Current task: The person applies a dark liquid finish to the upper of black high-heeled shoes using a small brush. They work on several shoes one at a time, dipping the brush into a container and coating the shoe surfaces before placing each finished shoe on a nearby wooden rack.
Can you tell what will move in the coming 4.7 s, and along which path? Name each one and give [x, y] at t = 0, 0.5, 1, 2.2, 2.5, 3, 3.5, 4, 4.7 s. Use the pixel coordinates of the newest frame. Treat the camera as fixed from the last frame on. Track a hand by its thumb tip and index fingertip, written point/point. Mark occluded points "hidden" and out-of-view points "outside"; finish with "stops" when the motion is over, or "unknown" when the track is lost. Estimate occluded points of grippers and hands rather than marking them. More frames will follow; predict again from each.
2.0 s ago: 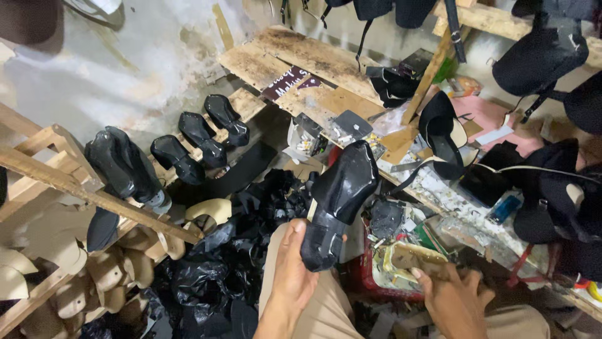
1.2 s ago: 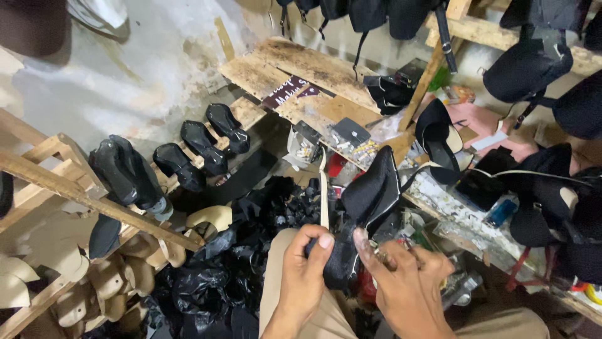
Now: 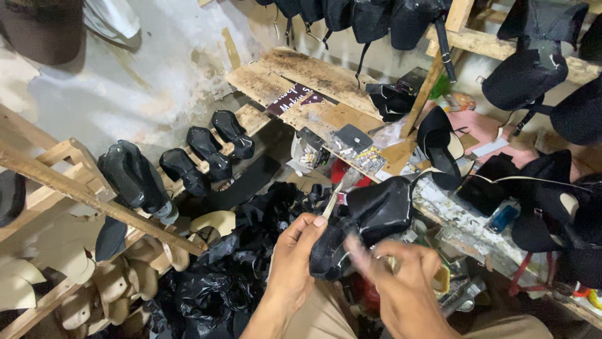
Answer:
black pointed ankle-strap shoe: [361, 224] [347, 253] [332, 259] [372, 261] [368, 264] [362, 289] [358, 298] [336, 298] [326, 294]
left hand: [320, 223]/[327, 229] [292, 217]/[320, 217] [300, 224]/[316, 224] [354, 253]/[367, 236] [355, 260]/[365, 238] [348, 238]/[358, 246] [358, 237]/[366, 251] [351, 237]/[361, 259] [340, 236]/[348, 254]
right hand: [372, 280]/[338, 263] [360, 298]/[386, 232] [380, 290]/[385, 243] [408, 302]/[389, 263] [394, 300]/[383, 255] [412, 285]/[386, 261] [417, 280]/[385, 257] [387, 293]/[363, 278] [414, 285]/[424, 292]

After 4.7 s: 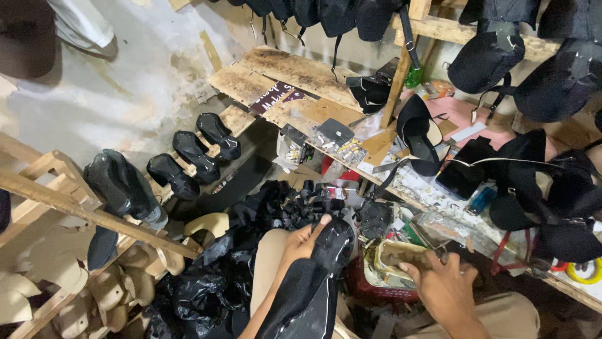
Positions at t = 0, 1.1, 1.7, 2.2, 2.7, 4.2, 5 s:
black pointed ankle-strap shoe: [314, 281] [345, 288] [348, 290] [342, 280] [352, 237] [350, 223] [338, 268]
left hand: [326, 220]/[335, 239] [355, 216]/[361, 235] [354, 218]/[355, 235] [331, 205]/[346, 218] [343, 263]/[340, 228] [347, 274]/[347, 232] [323, 266]/[344, 235]
right hand: [407, 267]/[418, 274] [384, 291]/[360, 283] [397, 290]/[373, 275] [373, 302]/[397, 260] [361, 282]/[372, 244] [379, 280]/[368, 238] [386, 282]/[353, 269]

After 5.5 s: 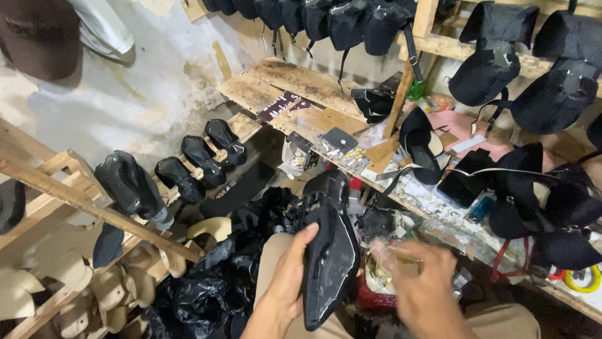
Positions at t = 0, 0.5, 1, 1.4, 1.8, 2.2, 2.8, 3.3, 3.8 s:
black pointed ankle-strap shoe: [329, 249] [338, 247] [357, 241] [360, 250] [358, 246] [363, 249] [355, 248] [336, 245] [360, 246]
left hand: [313, 228]/[341, 238] [318, 235]/[348, 240] [343, 237]/[360, 218] [348, 249]/[366, 218] [345, 238]/[363, 215] [350, 241]/[372, 230] [341, 228]/[362, 237] [314, 226]/[321, 228] [347, 219]/[355, 225]
right hand: [389, 274]/[380, 260] [405, 279]/[416, 267] [425, 274]/[407, 253] [416, 271]/[381, 247] [393, 274]/[372, 264] [401, 271]/[377, 244] [386, 290]/[356, 277] [410, 287]/[429, 289] [404, 288]/[386, 257]

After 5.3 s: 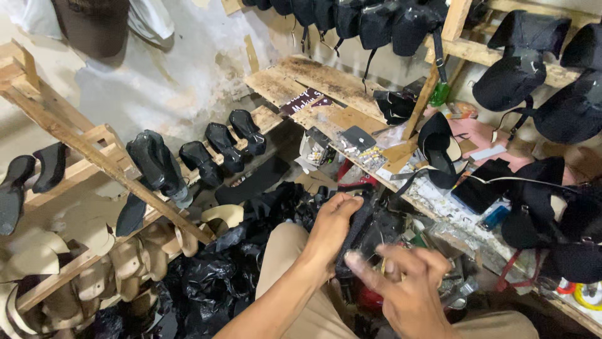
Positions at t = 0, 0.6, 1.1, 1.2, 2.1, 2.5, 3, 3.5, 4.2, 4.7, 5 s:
black pointed ankle-strap shoe: [361, 235] [398, 218] [367, 210] [367, 208] [387, 209] [379, 215] [384, 224] [369, 218] [360, 216] [381, 182] [354, 194]
left hand: [359, 199]/[363, 207] [376, 203]/[378, 196] [351, 209]/[360, 187] [353, 209]/[362, 188] [376, 212]/[382, 188] [370, 209]/[379, 193] [372, 191]/[382, 214] [359, 183]/[379, 199] [345, 176]/[369, 194] [364, 198]/[366, 210] [332, 185]/[342, 188]
right hand: [385, 268]/[352, 260] [388, 241]/[459, 198] [413, 282]/[421, 265] [414, 282]/[422, 265] [404, 245]/[387, 220] [392, 238]/[376, 218] [419, 203]/[389, 194] [398, 230]/[383, 214] [383, 228]/[402, 185] [374, 201]/[399, 153] [403, 227]/[403, 209]

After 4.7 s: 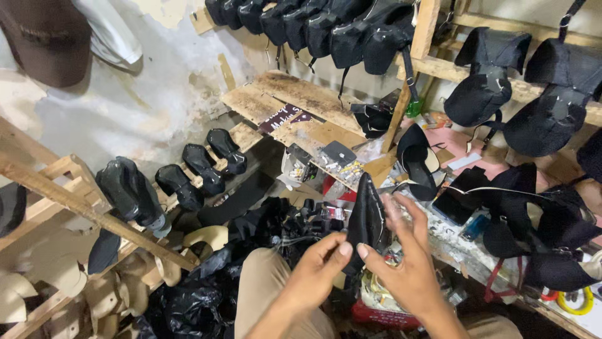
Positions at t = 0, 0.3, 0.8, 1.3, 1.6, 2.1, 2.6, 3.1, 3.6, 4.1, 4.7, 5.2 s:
black pointed ankle-strap shoe: [367, 224] [339, 235] [307, 202] [333, 243] [323, 246] [318, 248] [314, 258] [307, 248] [319, 245] [322, 255] [308, 263] [313, 269]
left hand: [349, 242]/[353, 252] [315, 226]/[326, 228] [291, 213]/[301, 210] [319, 231]/[326, 228] [309, 232]/[318, 232] [303, 228]/[310, 231] [302, 227]/[310, 229] [291, 219]/[296, 219] [304, 218]/[306, 217] [313, 223]/[315, 223] [298, 227]/[302, 227] [299, 232]/[306, 231]
right hand: [361, 248]/[383, 196] [393, 266]/[392, 245] [399, 283]/[413, 278] [378, 239]/[351, 202] [374, 214]/[341, 192] [372, 223]/[326, 218] [363, 244]/[327, 234] [376, 273]/[359, 252] [392, 291]/[402, 275] [373, 267]/[358, 237] [352, 262]/[321, 252] [351, 278]/[322, 270]

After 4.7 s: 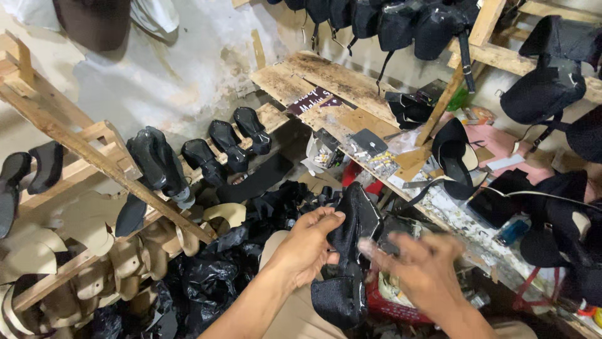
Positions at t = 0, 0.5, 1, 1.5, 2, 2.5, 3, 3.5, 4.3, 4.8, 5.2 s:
black pointed ankle-strap shoe: [350, 252] [355, 261] [366, 269] [373, 262] [355, 248] [287, 192] [260, 136] [258, 93] [246, 70] [245, 72] [235, 64]
left hand: [342, 215]/[345, 215] [344, 220]/[348, 219] [356, 233]/[359, 229] [363, 241]/[366, 239] [339, 221]/[345, 217] [261, 174]/[268, 169] [250, 139]/[258, 139] [251, 95]/[254, 98] [253, 118]/[256, 117] [255, 132]/[258, 132] [247, 141]/[250, 135]
right hand: [395, 256]/[366, 243] [395, 273]/[367, 262] [412, 272]/[377, 261] [413, 261]/[380, 252] [397, 254]/[358, 249] [348, 222]/[301, 209] [264, 154]/[278, 111] [261, 107]/[268, 79] [249, 87]/[247, 68] [253, 94]/[250, 69] [261, 100]/[256, 81]

